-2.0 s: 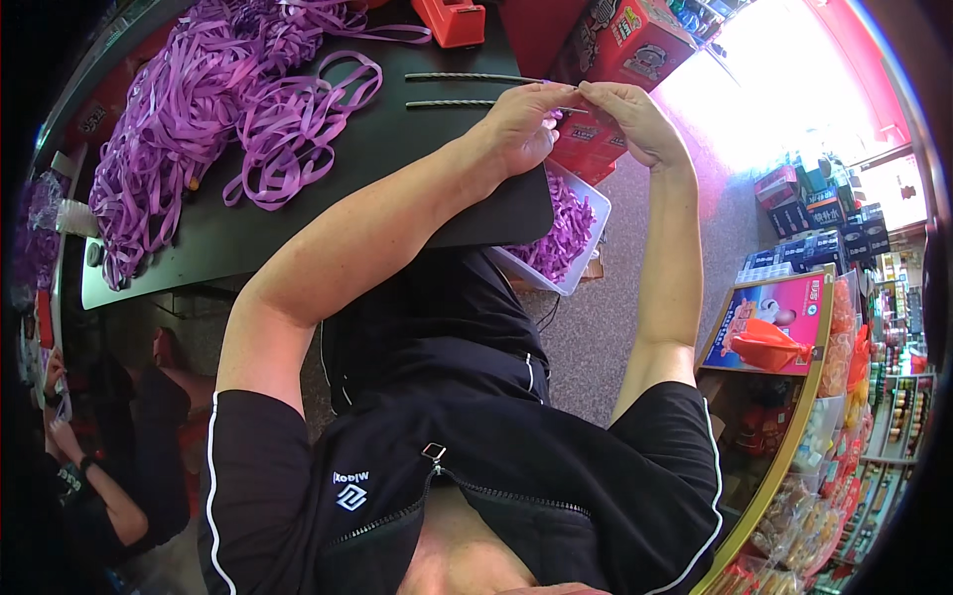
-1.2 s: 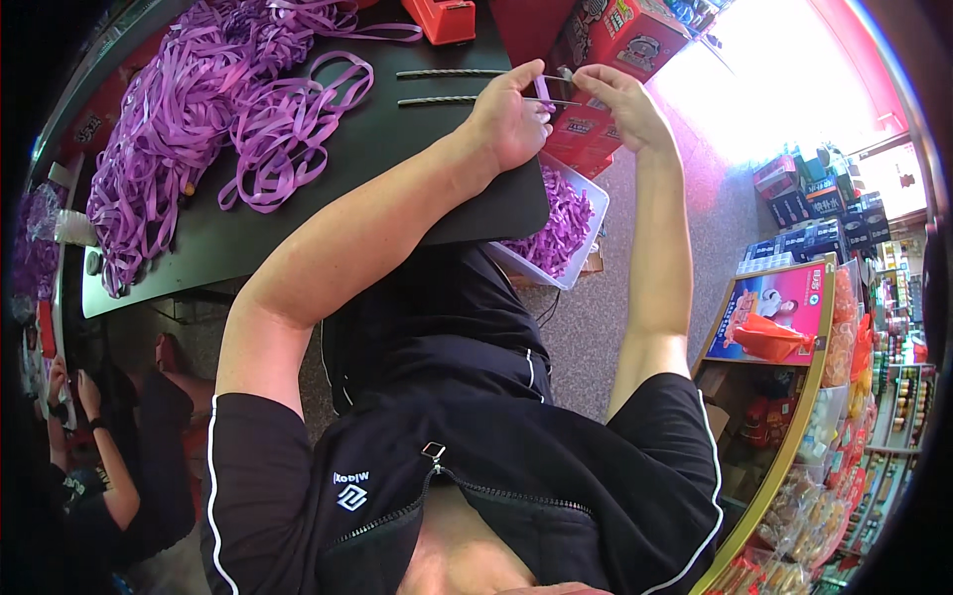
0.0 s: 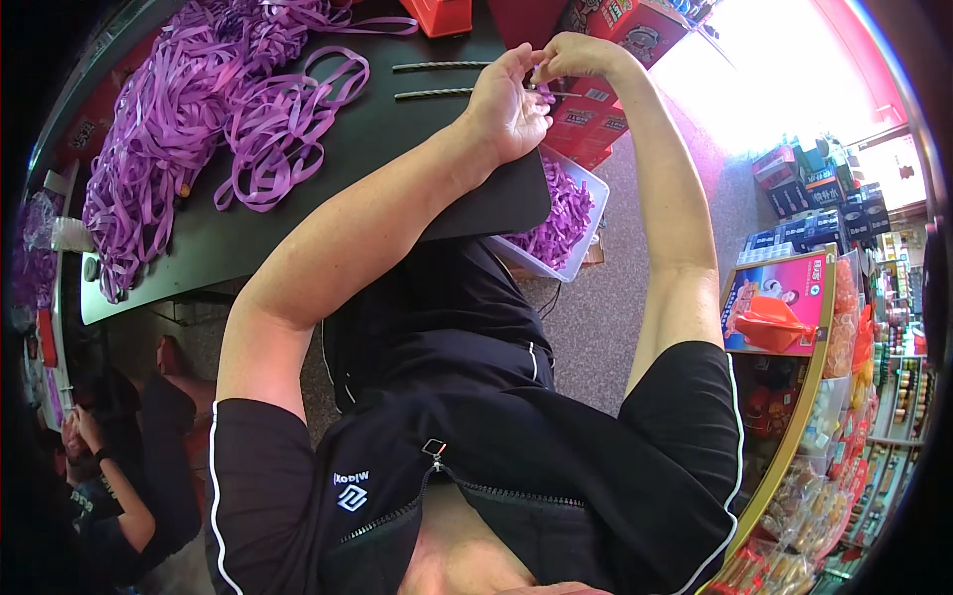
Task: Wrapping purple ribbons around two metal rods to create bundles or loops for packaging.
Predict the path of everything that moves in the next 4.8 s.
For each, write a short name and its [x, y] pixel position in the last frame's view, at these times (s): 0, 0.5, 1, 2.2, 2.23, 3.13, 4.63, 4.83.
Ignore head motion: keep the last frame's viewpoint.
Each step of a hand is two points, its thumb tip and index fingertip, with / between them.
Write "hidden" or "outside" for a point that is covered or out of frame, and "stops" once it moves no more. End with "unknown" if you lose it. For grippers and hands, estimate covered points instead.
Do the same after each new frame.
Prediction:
right hand: [535, 81]/[553, 79] [577, 70]/[569, 80] [543, 92]/[523, 91] [571, 73]/[553, 90] [569, 74]/[554, 89] [523, 89]/[514, 83] [546, 81]/[551, 89] [558, 80]/[560, 87]

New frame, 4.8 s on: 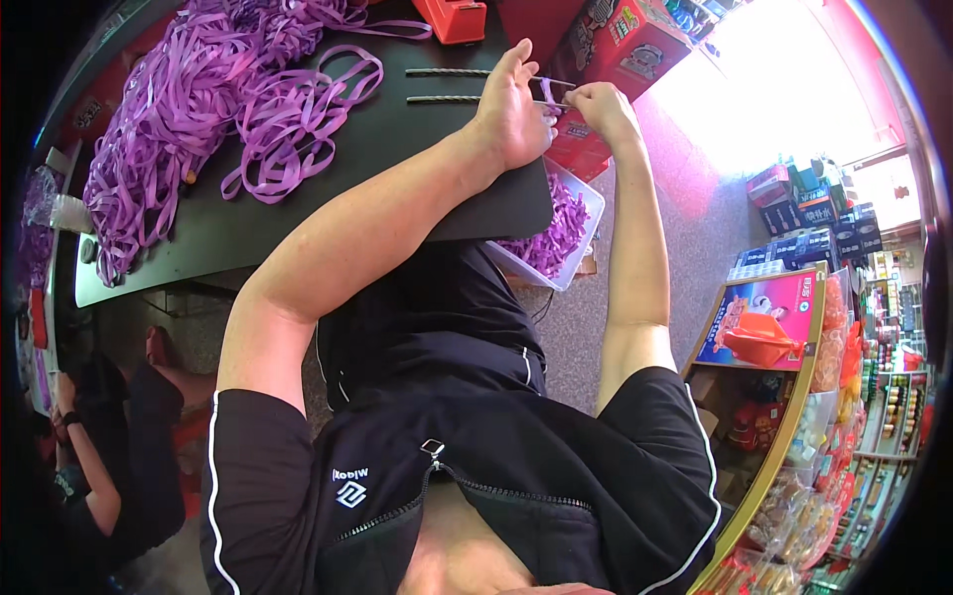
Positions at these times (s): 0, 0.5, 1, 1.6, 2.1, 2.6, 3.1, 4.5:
purple ribbon: [548, 94] [543, 94] [549, 111] [552, 106] [549, 108] [569, 107] hidden hidden
right hand: [562, 93]/[564, 100] [547, 89]/[540, 95] [543, 75]/[533, 77] [570, 93]/[560, 105] [551, 120]/[554, 131] [566, 93]/[560, 87] [595, 155]/[594, 161] outside

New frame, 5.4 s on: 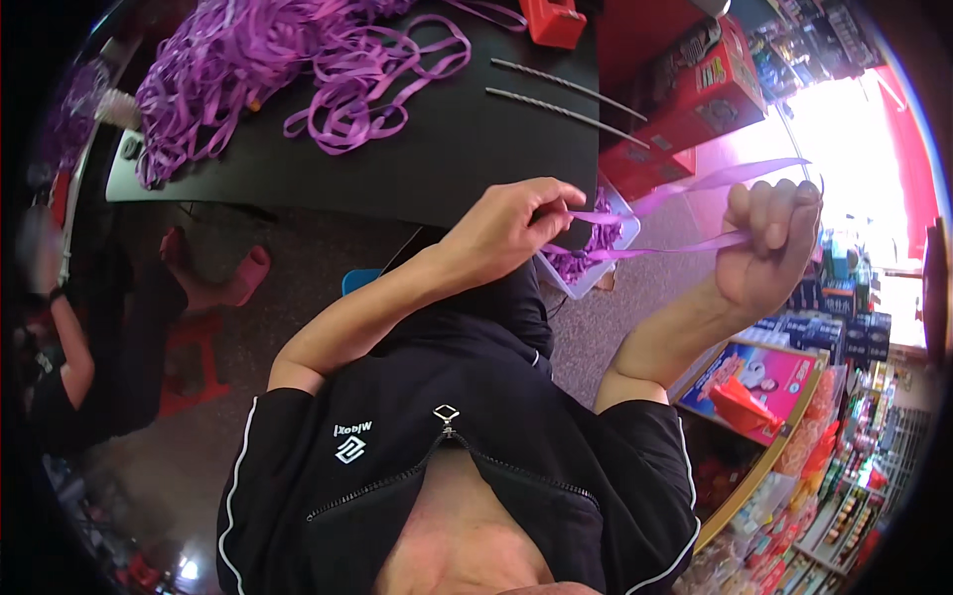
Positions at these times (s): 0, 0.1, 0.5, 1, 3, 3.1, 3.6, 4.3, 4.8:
purple ribbon: [688, 187] [662, 226] [593, 189] [663, 196] [602, 124] [603, 124] [599, 125] [583, 133] [572, 141]
left hand: [566, 227]/[578, 198] [574, 214]/[588, 213] [593, 133]/[626, 154] [703, 143]/[698, 160] [614, 106]/[605, 104] [614, 106]/[605, 104] [614, 106]/[604, 103] [613, 104]/[604, 97] [613, 104]/[603, 94]
right hand: [809, 214]/[790, 202] [770, 202]/[765, 190] [579, 242]/[598, 211] [652, 242]/[655, 221] [609, 129]/[602, 120] [607, 127]/[601, 118] [600, 127]/[602, 117] [563, 166]/[565, 161] [543, 186]/[540, 186]

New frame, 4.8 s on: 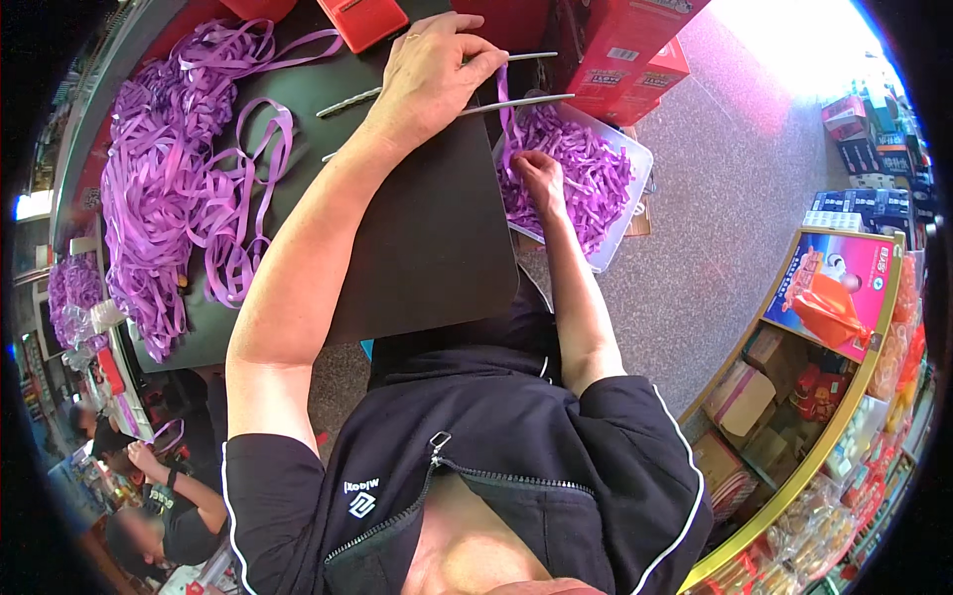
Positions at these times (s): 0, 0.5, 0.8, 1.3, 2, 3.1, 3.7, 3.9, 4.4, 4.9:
purple ribbon: [505, 107] [494, 104] [501, 102] [500, 111] [502, 117] [525, 156] [542, 226] [542, 224] [555, 231] outside
right hand: [514, 160]/[513, 159] [511, 154]/[513, 154] [522, 154]/[525, 154] [509, 165]/[513, 161] [513, 163]/[514, 160] [547, 265]/[548, 257] [544, 389]/[558, 382] [538, 386]/[550, 380] [567, 402]/[576, 405] unknown

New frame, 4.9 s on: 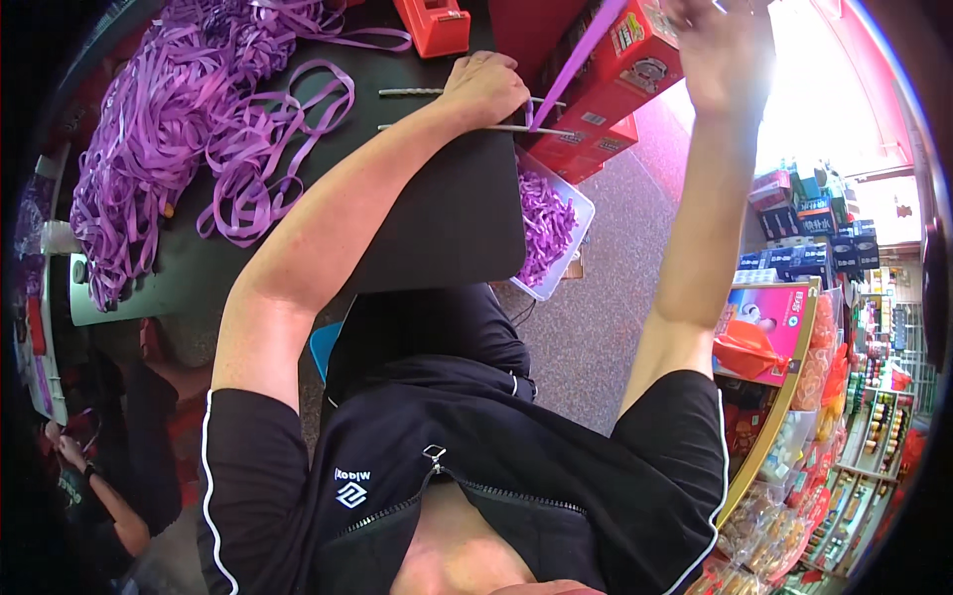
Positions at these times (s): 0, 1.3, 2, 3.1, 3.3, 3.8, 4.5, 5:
purple ribbon: [573, 62] [525, 145] [533, 118] stops
left hand: [521, 95]/[518, 93] [516, 101]/[520, 96] [517, 101]/[521, 94] [517, 102]/[525, 94] [515, 101]/[522, 94] [512, 95]/[518, 89] [509, 72]/[523, 89] [506, 75]/[523, 93]
right hand: outside [557, 238]/[534, 225] [661, 144]/[617, 96] [567, 144]/[545, 128] [585, 167]/[558, 148] [573, 135]/[550, 131] [565, 130]/[554, 120] outside/[475, 2]

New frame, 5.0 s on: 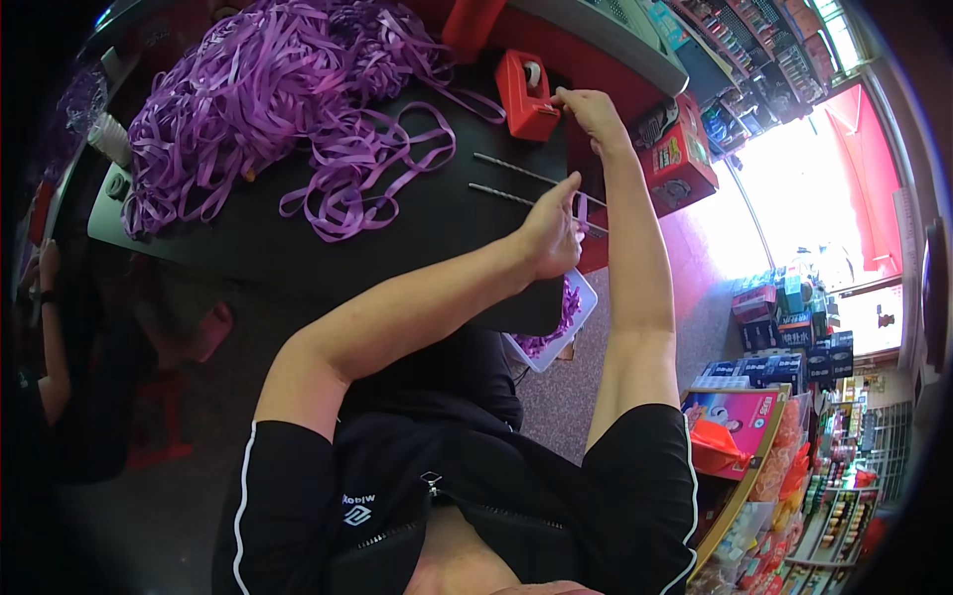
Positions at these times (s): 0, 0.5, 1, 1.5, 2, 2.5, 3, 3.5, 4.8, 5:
small piece of clear tape: hidden hidden [549, 112] [550, 112] [593, 180] [593, 225] [599, 230] hidden hidden hidden
left hand: [574, 173]/[575, 187] [578, 173]/[578, 192] [584, 173]/[597, 178] [578, 177]/[601, 178] [580, 180]/[588, 187] [592, 196]/[593, 194] [590, 199]/[590, 202] [580, 191]/[577, 179] [581, 192]/[578, 185] unknown
right hand: [560, 93]/[556, 98] [562, 91]/[568, 99] [557, 119]/[561, 128] [552, 118]/[552, 126] [603, 182]/[596, 186] [599, 213]/[594, 211] [621, 204]/[602, 202] [602, 200]/[594, 200] [598, 214]/[586, 213] [563, 217]/[549, 203]

